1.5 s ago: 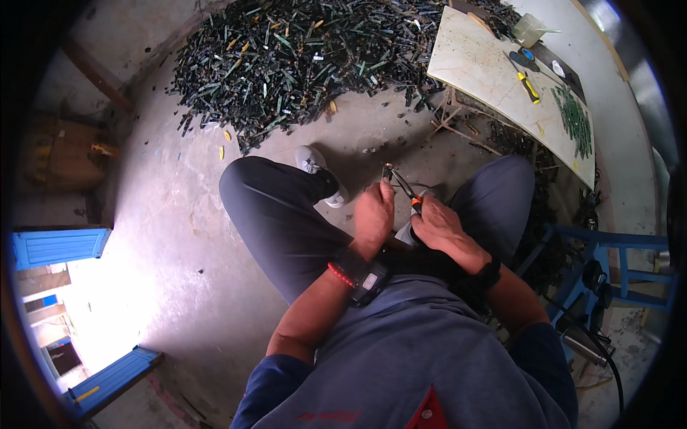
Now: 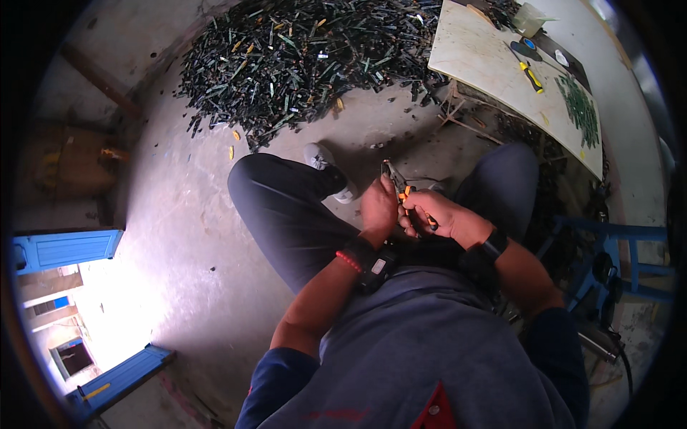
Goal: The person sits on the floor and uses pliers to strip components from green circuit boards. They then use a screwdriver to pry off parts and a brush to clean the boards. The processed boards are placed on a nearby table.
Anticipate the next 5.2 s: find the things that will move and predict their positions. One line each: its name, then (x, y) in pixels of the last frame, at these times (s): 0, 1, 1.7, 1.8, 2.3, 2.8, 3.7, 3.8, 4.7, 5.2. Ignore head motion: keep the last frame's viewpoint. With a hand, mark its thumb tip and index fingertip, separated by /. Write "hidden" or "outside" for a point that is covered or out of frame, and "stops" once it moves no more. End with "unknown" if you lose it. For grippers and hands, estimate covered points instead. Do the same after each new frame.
orange and black pliers: (404, 194) (412, 198) (410, 191) (408, 191) (415, 199) (412, 196) (413, 197) (414, 195) (424, 198) (426, 194)
right hand: (405, 207)/(401, 215) (412, 211)/(421, 213) (408, 205)/(412, 215) (407, 206)/(410, 215) (414, 214)/(422, 224) (413, 212)/(420, 221) (414, 207)/(411, 220) (416, 205)/(412, 218) (428, 205)/(426, 220) (430, 203)/(429, 218)

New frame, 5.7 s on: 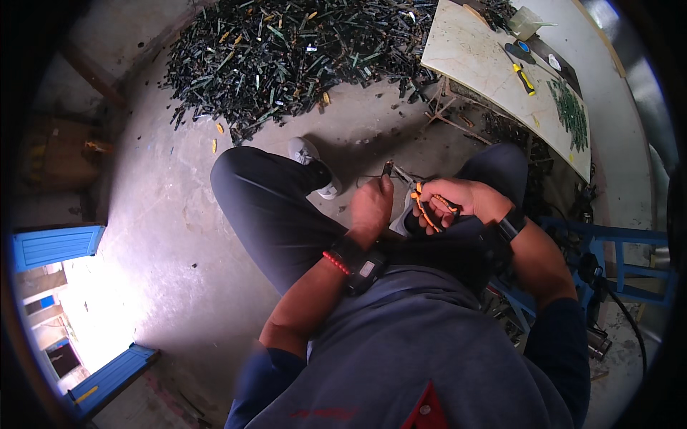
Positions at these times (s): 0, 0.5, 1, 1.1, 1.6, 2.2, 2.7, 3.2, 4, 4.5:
orange and black pliers: (416, 190) (426, 188) (435, 189) (436, 190) (433, 190) (416, 197) (420, 200) (425, 199) stops
left hand: (385, 178)/(381, 190) (387, 187)/(383, 189) (393, 183)/(388, 198) (393, 183)/(389, 202) (384, 180)/(387, 202) (383, 178)/(378, 191) (385, 179)/(376, 193) (387, 180)/(379, 194) stops
right hand: (424, 198)/(419, 215) (434, 197)/(434, 213) (443, 191)/(442, 216) (446, 192)/(444, 216) (438, 211)/(436, 209) (423, 220)/(425, 213) (429, 218)/(420, 222) (434, 217)/(428, 218) (438, 211)/(448, 212) (436, 214)/(442, 221)

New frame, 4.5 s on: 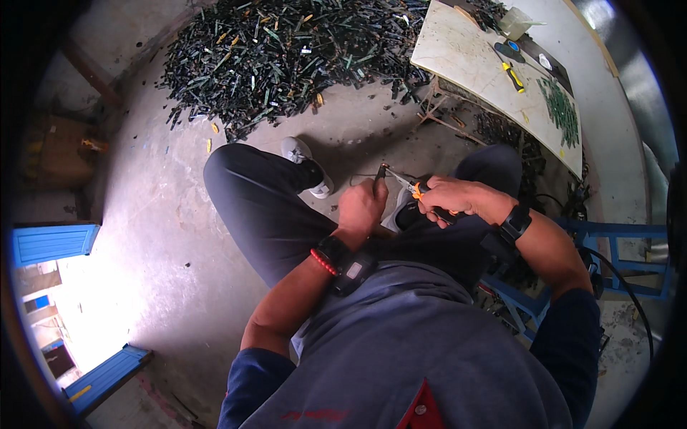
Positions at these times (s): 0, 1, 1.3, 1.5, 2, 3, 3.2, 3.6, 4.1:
orange and black pliers: (416, 190) (399, 195) (392, 192) (391, 190) (385, 191) (393, 188) (396, 190) (389, 187) (386, 186)
narrow green circuit board: (380, 176) (374, 169) (372, 168) (370, 166) (363, 168) stops
left hand: (382, 182)/(374, 193) (373, 173)/(370, 189) (374, 172)/(368, 187) (372, 172)/(367, 185) stops
right hand: (426, 208)/(432, 215) (402, 213)/(412, 218) (394, 212)/(402, 216) (391, 209)/(400, 213) (389, 209)/(393, 212) (396, 206)/(403, 201) (396, 208)/(403, 203) (391, 207)/(400, 203) (389, 207)/(397, 200)

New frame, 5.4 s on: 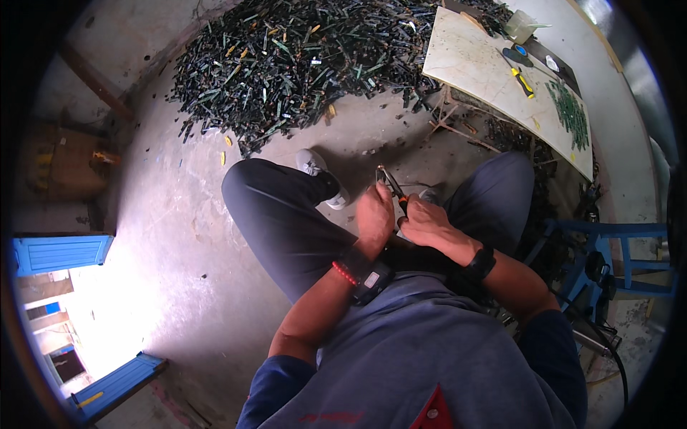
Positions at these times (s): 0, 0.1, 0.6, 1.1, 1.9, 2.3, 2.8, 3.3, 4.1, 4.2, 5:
orange and black pliers: (401, 197) (400, 198) (401, 197) (473, 149) (491, 80) stops
narrow green circuit board: (380, 178) (379, 178) (376, 180) (385, 183) (393, 176) (410, 149) (446, 120) (459, 96) (442, 103) (440, 103) (424, 84)
left hand: (381, 181)/(382, 195) (380, 182)/(382, 195) (378, 182)/(381, 196) (377, 179)/(387, 198) (384, 173)/(396, 190) (402, 144)/(415, 162) (434, 116)/(449, 134) (446, 88)/(461, 114) (438, 83)/(454, 107) (435, 81)/(452, 107) (402, 59)/(424, 76)
right hand: (406, 219)/(413, 209) (405, 220)/(412, 208) (407, 215)/(412, 202) (466, 158)/(472, 155) (486, 87)/(499, 84) (463, 133)/(457, 108) (461, 151)/(468, 109) (473, 89)/(467, 77) (449, 83)/(441, 84) (445, 83)/(438, 86) (423, 103)/(426, 89)

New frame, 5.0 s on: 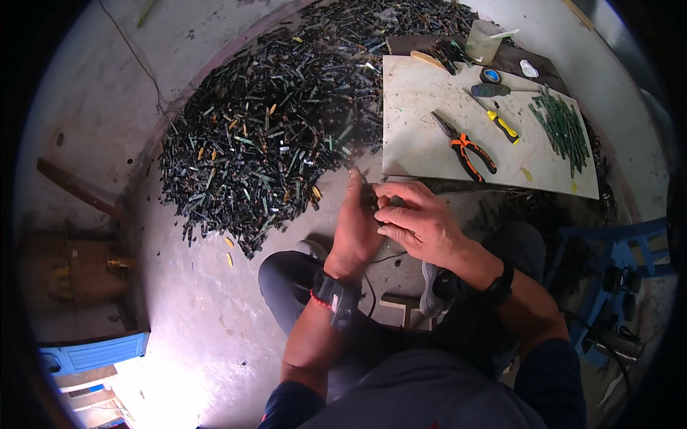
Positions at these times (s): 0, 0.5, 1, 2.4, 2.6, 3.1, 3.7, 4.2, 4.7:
narrow green circuit board: (382, 201) (391, 185) (414, 186) (404, 194) (407, 195) (406, 195) (409, 202) (414, 210) (407, 206)
left hand: (352, 171)/(381, 188) (355, 176)/(390, 198) (403, 196)/(412, 222) (385, 192)/(396, 231) (388, 191)/(398, 231) (388, 193)/(399, 232) (393, 198)/(403, 239) (399, 205)/(407, 246) (389, 202)/(401, 234)
right hand: (386, 227)/(384, 214) (409, 186)/(407, 180) (427, 165)/(420, 171) (428, 177)/(413, 171) (425, 176)/(412, 171) (424, 175)/(410, 170) (426, 179)/(412, 181) (433, 185)/(419, 184) (423, 190)/(416, 187)

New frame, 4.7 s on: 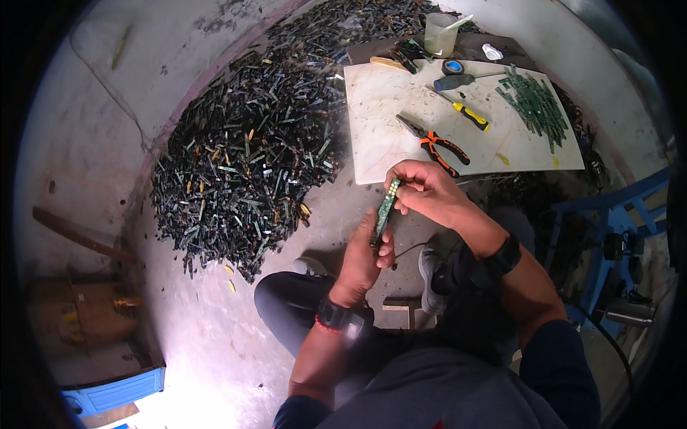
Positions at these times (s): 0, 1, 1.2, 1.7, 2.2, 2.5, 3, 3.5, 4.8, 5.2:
narrow green circuit board: (384, 211) (391, 210) (390, 211) (385, 200) (377, 191) (374, 193) (379, 187) stops
yellow-handled screwdriver: (466, 113) (466, 113) (466, 113) (466, 113) (463, 111) (448, 137) (451, 167) (444, 167) stops
left hand: (366, 210)/(383, 240) (368, 208)/(386, 240) (367, 207)/(384, 242) (368, 204)/(382, 233) (362, 194)/(378, 218) (361, 194)/(375, 217) (366, 187)/(380, 210) stops
right hand: (398, 194)/(390, 192) (406, 190)/(399, 186) (408, 193)/(403, 186) (410, 164)/(406, 153) (469, 120)/(473, 111) (461, 147)/(456, 137) (463, 168)/(459, 157) (454, 170)/(451, 159) stops

